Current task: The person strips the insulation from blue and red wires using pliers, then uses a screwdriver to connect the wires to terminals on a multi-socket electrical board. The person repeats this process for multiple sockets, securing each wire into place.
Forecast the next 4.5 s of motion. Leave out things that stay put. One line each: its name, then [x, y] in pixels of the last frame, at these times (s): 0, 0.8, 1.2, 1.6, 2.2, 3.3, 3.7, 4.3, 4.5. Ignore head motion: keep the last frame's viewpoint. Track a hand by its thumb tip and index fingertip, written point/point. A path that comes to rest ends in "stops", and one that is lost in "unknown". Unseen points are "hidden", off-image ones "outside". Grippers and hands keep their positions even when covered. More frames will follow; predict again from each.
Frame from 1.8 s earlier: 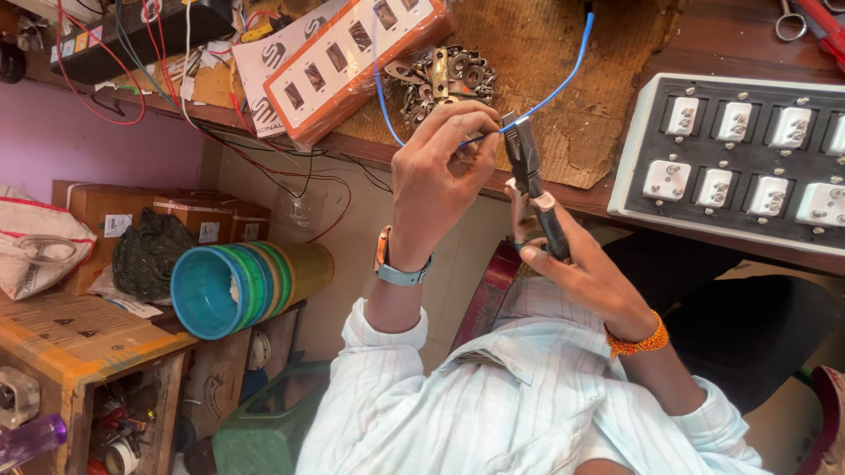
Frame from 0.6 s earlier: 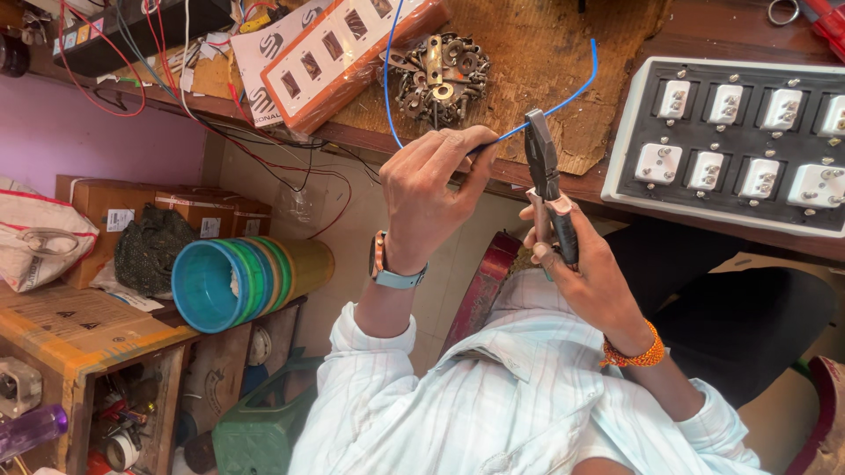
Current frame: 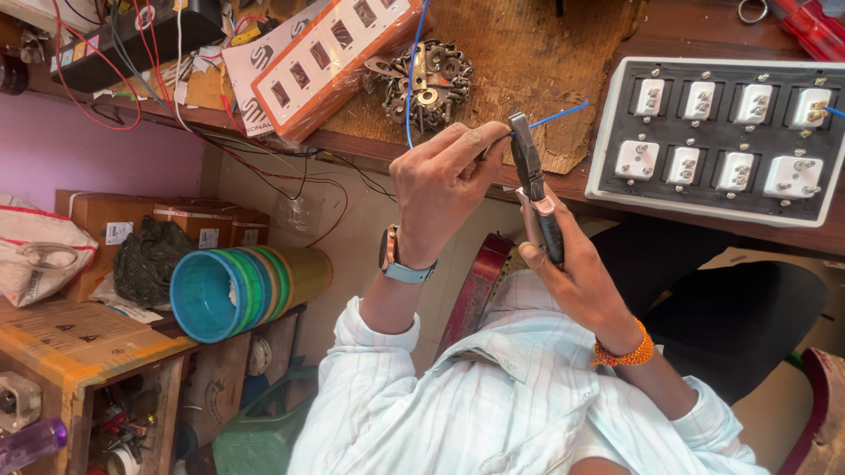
pliers with pink and black handles: [536, 189] [523, 133] [527, 115] [535, 109] [517, 116] [519, 95] stops
short blue wire piece: [557, 116] [545, 77] [555, 62] [602, 28] outside [623, 112] [568, 170] [776, 260] [724, 355]
long blue wire: [411, 77] [402, 58] outside stops
left hand: [504, 141]/[500, 127] [497, 107]/[495, 90] [523, 75]/[494, 26] [575, 41]/[552, 41] outside [560, 163]/[568, 164] [523, 182]/[530, 192] [638, 235]/[640, 258] [677, 320]/[672, 325]
right hand: [519, 246]/[534, 183] [510, 193]/[522, 137] [509, 171]/[530, 119] [525, 139]/[543, 104] [513, 161]/[557, 81] outside unknown

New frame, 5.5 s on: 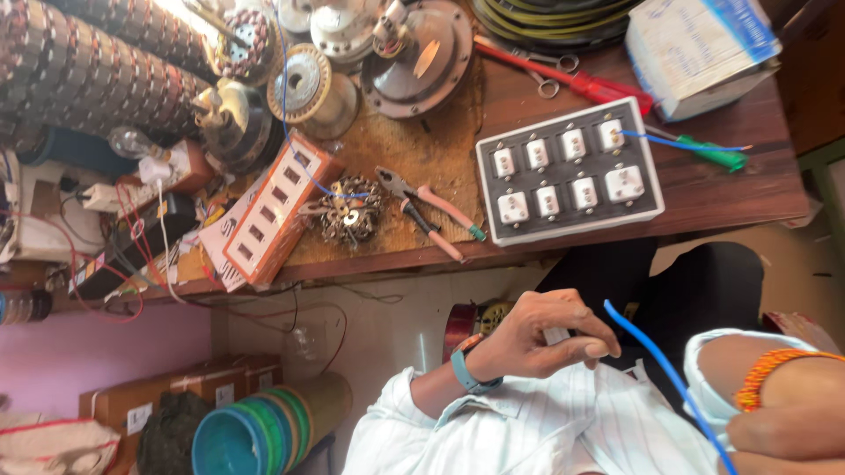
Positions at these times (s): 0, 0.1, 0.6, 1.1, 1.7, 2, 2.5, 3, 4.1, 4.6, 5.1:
short blue wire piece: [671, 372] [652, 379] [674, 408] [660, 404] [660, 428] [675, 426] [718, 382] [779, 318] [782, 318] [792, 326] [751, 277]
left hand: [605, 351]/[614, 350] [598, 354]/[605, 350] [507, 387]/[529, 353] [418, 403]/[491, 357] [368, 386]/[469, 352] [349, 395]/[455, 355] [614, 341]/[615, 275] [670, 301]/[668, 282] [676, 319]/[678, 307] [690, 284]/[694, 274] [667, 257]/[685, 253]
right hand: [708, 448]/[725, 447] [711, 446]/[732, 450] [715, 456]/[738, 458] [728, 437]/[728, 452] [721, 449]/[732, 466] [733, 421]/[737, 437] [796, 278]/[782, 270] [688, 286]/[722, 293] [697, 305]/[718, 292] [706, 282]/[716, 280] [698, 273]/[741, 228]

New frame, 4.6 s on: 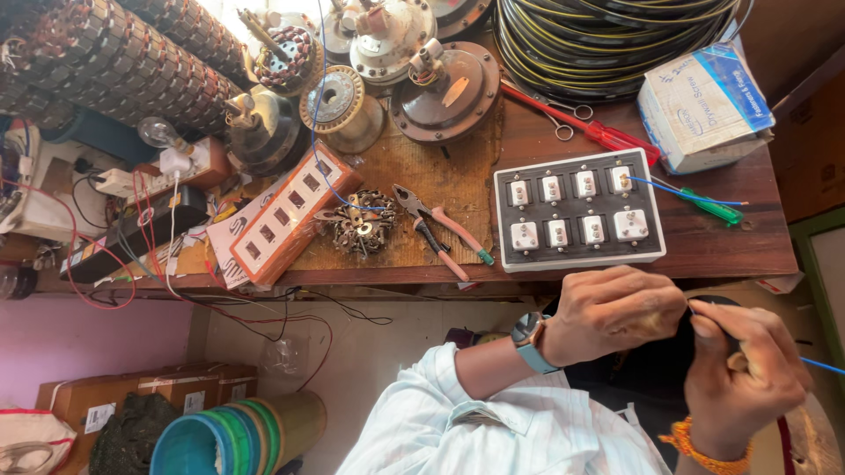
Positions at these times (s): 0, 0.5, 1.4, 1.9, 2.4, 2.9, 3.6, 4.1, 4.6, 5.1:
short blue wire piece: [772, 348] [735, 303] [672, 300] [559, 296] [545, 323] [525, 310] [690, 413] outside outside [683, 462]
left hand: [678, 305]/[682, 294] [658, 279]/[674, 278] [639, 275]/[642, 281] [538, 272]/[549, 279] [520, 297]/[528, 304] [496, 284]/[507, 287] [543, 298]/[586, 298] [539, 284]/[578, 322] [537, 289]/[577, 326] [515, 286]/[555, 317]
right hand: [693, 306]/[703, 304] [686, 297]/[726, 258] [686, 300]/[681, 282] outside outside [701, 252]/[703, 226] [650, 415]/[638, 386] outside outside outside

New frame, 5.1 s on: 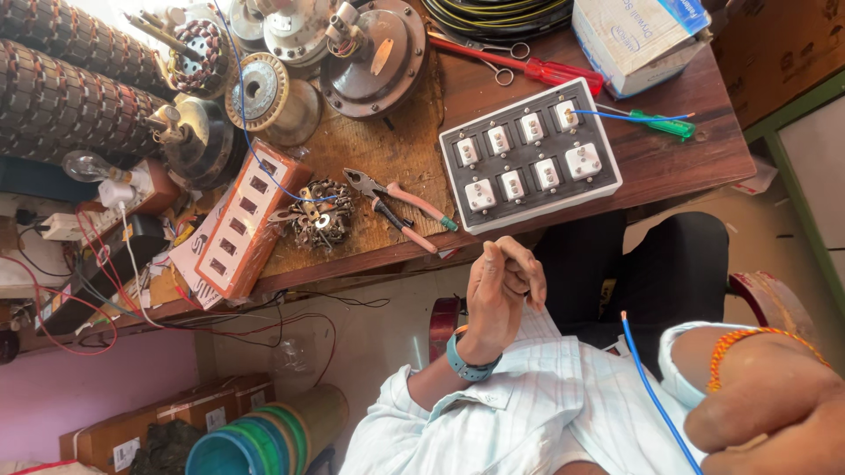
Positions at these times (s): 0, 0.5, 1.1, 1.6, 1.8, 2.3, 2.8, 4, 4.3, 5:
short blue wire piece: [652, 393] [691, 402] [768, 282] [785, 297] [784, 296] [780, 288] [777, 287] [723, 278] [678, 272] [710, 248]
left hand: [483, 245]/[527, 269] [449, 284]/[499, 289] [607, 328]/[604, 280] [674, 299]/[668, 282] [669, 296]/[664, 285] [632, 309]/[662, 305] [640, 305]/[658, 295] [639, 280]/[641, 266] [635, 266]/[630, 256] [629, 234]/[648, 226]
right hand: outside/[696, 446] [685, 455]/[670, 419] [705, 260]/[725, 264] [694, 264]/[710, 271] [688, 269]/[706, 276] [684, 287]/[702, 282] [683, 283]/[704, 277] [666, 274]/[677, 271] [651, 265]/[654, 250] [680, 240]/[666, 245]

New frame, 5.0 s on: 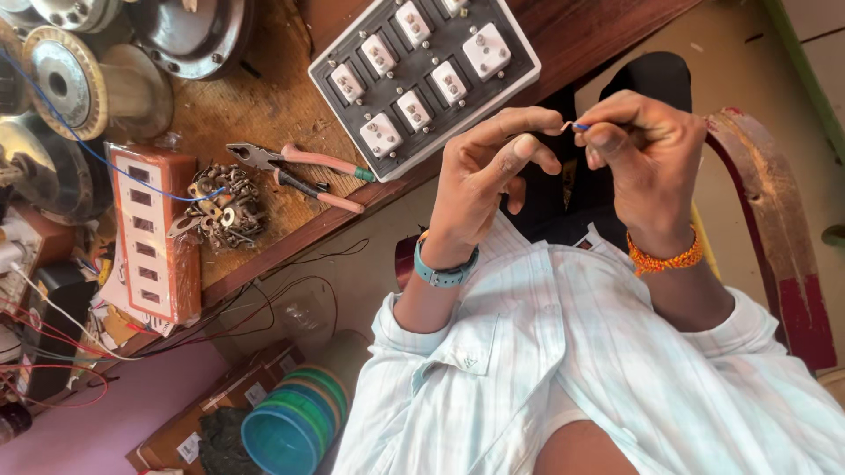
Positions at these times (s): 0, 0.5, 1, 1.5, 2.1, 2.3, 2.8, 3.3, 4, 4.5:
short blue wire piece: [627, 128] [591, 137] [536, 161] [405, 172] [443, 116] [442, 119] [400, 132] [405, 173] [446, 135] [444, 132]
short blue jumper wire: outside outside outside outside outside outside [516, 6] [516, 6] [527, 9] [531, 11]
left hand: [530, 140]/[553, 121] [529, 155]/[538, 140] [516, 165]/[508, 172] [377, 180]/[404, 160] [495, 89]/[485, 75] [491, 87]/[486, 75] [438, 103]/[425, 90] [431, 150]/[419, 140] [497, 98]/[486, 91] [487, 102]/[484, 93]
right hand: [592, 128]/[583, 134] [549, 151]/[545, 152] [524, 178]/[525, 173] [633, 39]/[622, 37] outside [528, 31]/[528, 22] [529, 79]/[542, 51] [501, 83]/[503, 64] [552, 3]/outside [554, 7]/[563, 9]

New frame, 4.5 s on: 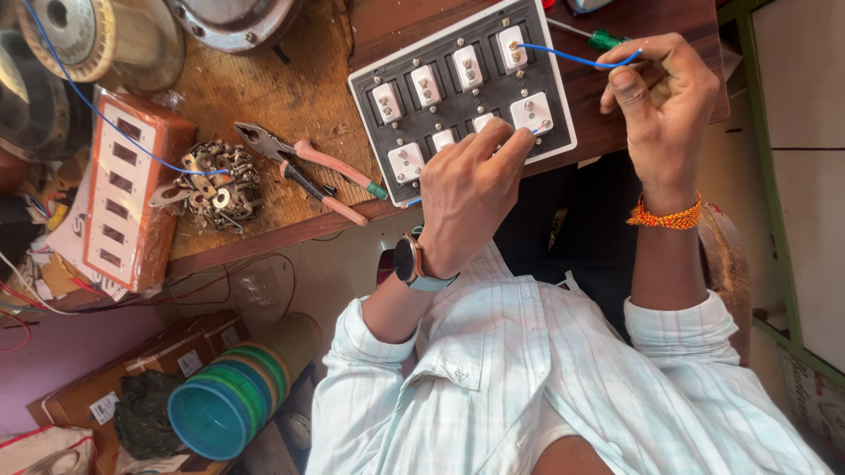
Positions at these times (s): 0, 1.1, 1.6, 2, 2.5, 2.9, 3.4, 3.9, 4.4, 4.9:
short blue jumper wire: [585, 62] [573, 74] [571, 73] [562, 73] [565, 84] [566, 89] [568, 89] [569, 97] [561, 97] [556, 103]
left hand: [520, 148]/[522, 141] [532, 140]/[526, 135] [534, 135]/[525, 132] [532, 135]/[523, 132] [530, 135]/[525, 127] [528, 136]/[522, 126] [531, 139]/[525, 121] [529, 143]/[529, 131] [528, 145]/[521, 133] [521, 140]/[524, 121]
right hand: [610, 67]/[615, 66] [571, 111]/[568, 100] [583, 114]/[569, 105] [580, 117]/[566, 102] [556, 122]/[562, 114] [556, 120]/[557, 114] [551, 121]/[559, 114] [549, 126]/[557, 118] [542, 131]/[551, 124] [546, 129]/[540, 121]

